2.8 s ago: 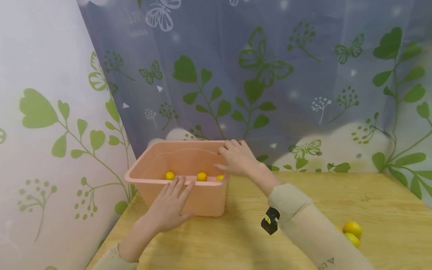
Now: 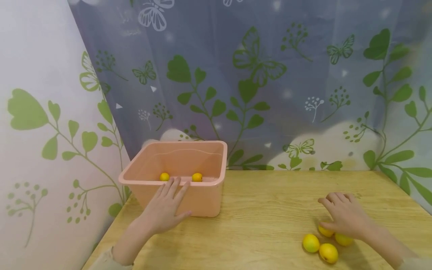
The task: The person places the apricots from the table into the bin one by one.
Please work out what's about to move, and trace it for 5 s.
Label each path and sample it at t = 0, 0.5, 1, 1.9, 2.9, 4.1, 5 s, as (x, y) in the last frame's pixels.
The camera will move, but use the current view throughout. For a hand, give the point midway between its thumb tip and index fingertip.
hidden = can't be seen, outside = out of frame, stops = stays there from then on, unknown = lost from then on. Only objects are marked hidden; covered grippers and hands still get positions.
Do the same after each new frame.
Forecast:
yellow apricot: (326, 229) (326, 229) (326, 228) (319, 219) (296, 199) (268, 188) (243, 170)
right hand: (313, 209) (316, 219) (318, 225) (312, 216) (290, 198) (264, 186) (241, 170)

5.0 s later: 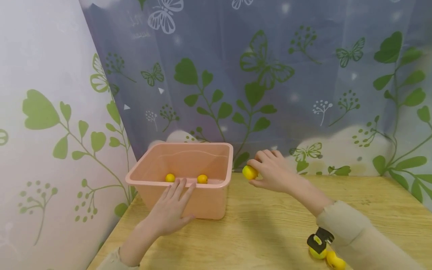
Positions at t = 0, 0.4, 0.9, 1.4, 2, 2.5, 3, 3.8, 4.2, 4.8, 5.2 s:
yellow apricot: (250, 173) (238, 168) (227, 163) (219, 161) hidden hidden hidden hidden hidden hidden hidden
right hand: (248, 172) (237, 168) (226, 163) (218, 161) (215, 162) (228, 164) (247, 174) (295, 187) (310, 195) (338, 215) (350, 228)

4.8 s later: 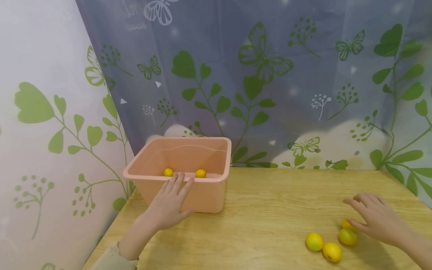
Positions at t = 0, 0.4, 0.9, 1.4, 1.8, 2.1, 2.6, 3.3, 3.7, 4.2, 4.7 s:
yellow apricot: (348, 226) (348, 226) (348, 226) (350, 227) (349, 223) (349, 215) (341, 210) (324, 203) (316, 200) (297, 193) (290, 188)
right hand: (335, 208) (346, 221) (343, 225) (339, 226) (341, 222) (338, 215) (332, 208) (315, 202) (307, 199) (292, 192) (286, 187)

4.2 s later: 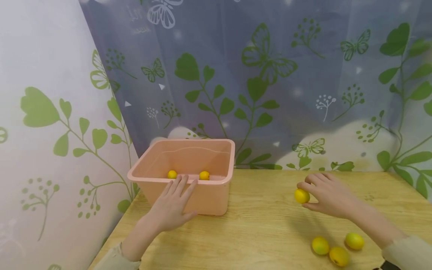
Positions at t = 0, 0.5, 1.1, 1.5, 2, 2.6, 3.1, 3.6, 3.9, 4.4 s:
yellow apricot: (302, 195) (294, 190) (273, 176) (263, 171) (247, 163) (225, 161) hidden hidden hidden hidden
right hand: (296, 194) (290, 189) (269, 177) (262, 172) (246, 164) (225, 161) (233, 161) (278, 184) (298, 206) (312, 235)

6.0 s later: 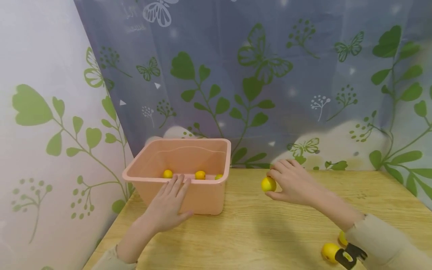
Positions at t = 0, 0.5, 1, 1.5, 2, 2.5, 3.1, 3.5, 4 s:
yellow apricot with green tip: (269, 184) (245, 171) (220, 166) hidden hidden hidden hidden hidden hidden
right hand: (265, 183) (243, 170) (220, 165) (215, 165) (238, 176) (279, 193) (324, 214) (336, 227) (339, 233)

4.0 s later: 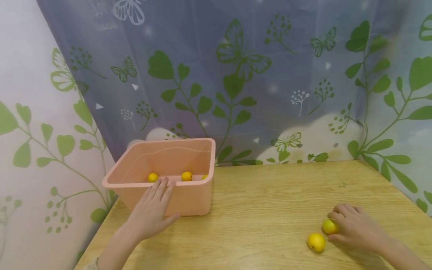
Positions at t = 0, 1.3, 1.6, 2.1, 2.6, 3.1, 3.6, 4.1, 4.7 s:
greenish-yellow apricot: (330, 227) (285, 185) (266, 176) (234, 166) (205, 164) (192, 167) hidden hidden hidden
right hand: (322, 224) (279, 185) (262, 177) (233, 166) (205, 166) (193, 167) (209, 165) (252, 184) (290, 212)

